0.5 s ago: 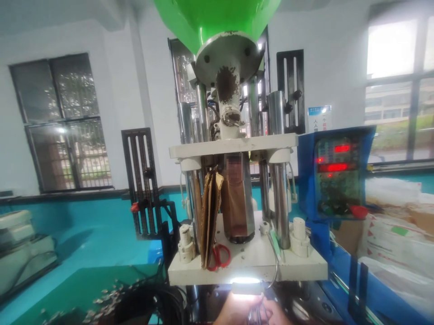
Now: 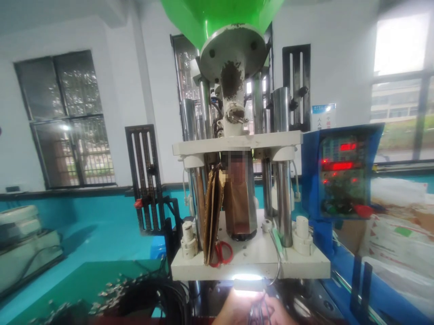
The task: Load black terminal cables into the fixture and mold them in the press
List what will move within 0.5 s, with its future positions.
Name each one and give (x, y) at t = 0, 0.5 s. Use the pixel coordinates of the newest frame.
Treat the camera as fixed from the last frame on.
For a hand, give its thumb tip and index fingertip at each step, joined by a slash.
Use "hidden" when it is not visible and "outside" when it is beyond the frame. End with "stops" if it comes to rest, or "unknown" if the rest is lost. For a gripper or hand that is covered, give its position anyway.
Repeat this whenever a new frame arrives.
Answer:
small bunch of black cables: (256, 311) outside

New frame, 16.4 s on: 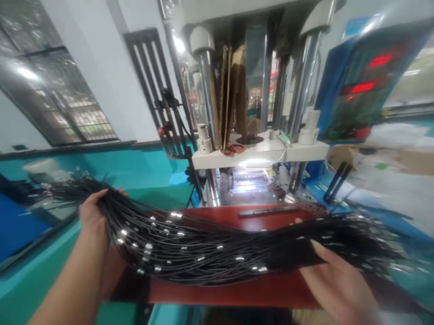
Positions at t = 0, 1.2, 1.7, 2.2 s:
large bundle of black terminal cables: (210, 248) (210, 241) (221, 238) (228, 238)
right hand: (312, 242)/(311, 221) (313, 247)/(298, 216) (300, 246)/(283, 211) (306, 256)/(294, 218)

